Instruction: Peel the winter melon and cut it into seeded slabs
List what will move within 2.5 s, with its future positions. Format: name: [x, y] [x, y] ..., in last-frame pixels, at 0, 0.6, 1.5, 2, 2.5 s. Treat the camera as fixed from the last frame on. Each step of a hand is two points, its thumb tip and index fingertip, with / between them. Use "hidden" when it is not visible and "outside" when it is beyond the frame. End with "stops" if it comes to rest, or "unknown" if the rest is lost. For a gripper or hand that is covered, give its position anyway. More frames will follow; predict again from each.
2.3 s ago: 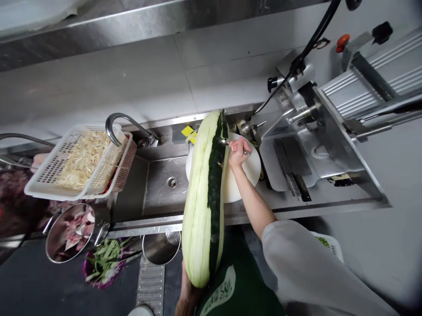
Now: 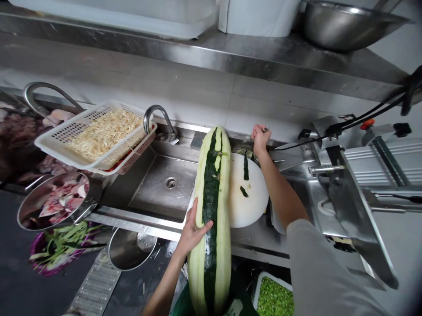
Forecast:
large winter melon: [211, 211] [210, 211] [213, 212] [213, 207] [213, 200]
metal vegetable peeler: [262, 130] [226, 132] [229, 166] [229, 197] [225, 237]
left hand: [210, 219]/[196, 198] [210, 216]/[197, 198] [207, 213]/[200, 199] [201, 212]/[199, 198] [197, 211]/[197, 198]
right hand: [252, 123]/[256, 131] [236, 119]/[229, 128] [240, 161]/[233, 171] [242, 197]/[235, 206] [237, 247]/[233, 259]

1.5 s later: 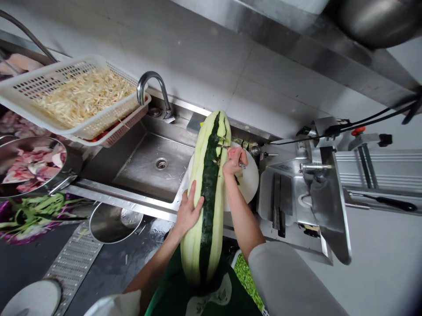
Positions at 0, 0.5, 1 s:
large winter melon: [206, 195] [206, 191] [207, 184]
metal vegetable peeler: [229, 151] [226, 181] [218, 218]
left hand: [201, 195]/[193, 181] [195, 194]/[193, 181] [191, 193]/[191, 181]
right hand: [242, 148]/[232, 157] [240, 183]/[230, 191] [230, 227]/[224, 237]

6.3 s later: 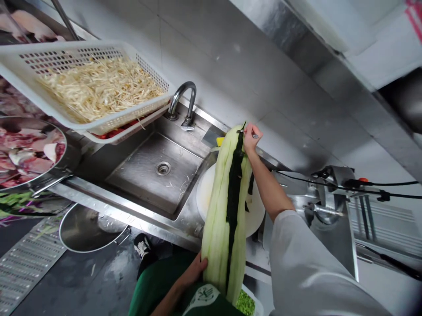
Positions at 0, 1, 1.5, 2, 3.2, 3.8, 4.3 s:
large winter melon: [228, 209] [227, 203] [228, 188] [228, 188] hidden [224, 195] [223, 195]
metal vegetable peeler: hidden [242, 193] [239, 237] [236, 293] outside outside outside
long strip of melon peel: hidden hidden hidden [244, 222] hidden [215, 177] [215, 177]
left hand: [205, 261]/[222, 241] [215, 203]/[218, 192] [255, 268]/[257, 245] [233, 300]/[234, 274] unknown

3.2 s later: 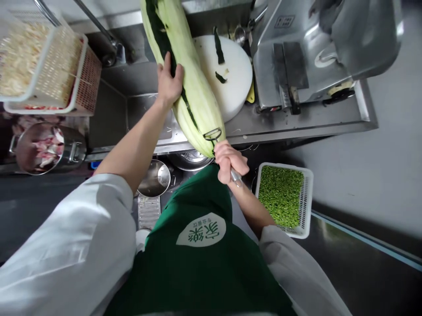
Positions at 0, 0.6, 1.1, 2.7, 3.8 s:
large winter melon: hidden [189, 85] [189, 86] [185, 72] [185, 72]
metal vegetable peeler: [218, 147] [214, 148] [222, 171] [250, 143] outside
long strip of melon peel: hidden [154, 65] [155, 65] [183, 142] hidden
right hand: [225, 165]/[218, 168] [215, 172]/[214, 176] [216, 192]/[216, 194] [275, 142]/[263, 154] outside

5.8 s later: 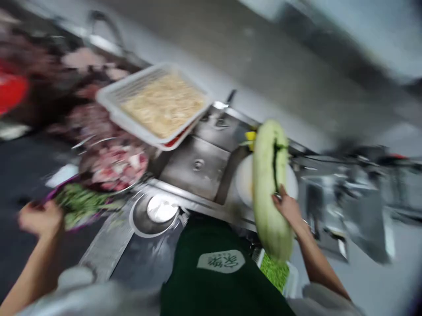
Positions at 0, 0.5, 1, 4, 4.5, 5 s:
large winter melon: [272, 189] [276, 188] [284, 186] [297, 183] [307, 185] [325, 189]
metal vegetable peeler: [279, 197] [306, 172] [297, 124] [333, 214] [333, 224] hidden
short strip of melon peel: hidden hidden [286, 167] [311, 201] [322, 212] [348, 209]
right hand: [277, 196]/[283, 187] [298, 166]/[297, 174] [296, 109]/[291, 119] [343, 221]/[330, 225] [345, 237]/[333, 240] unknown

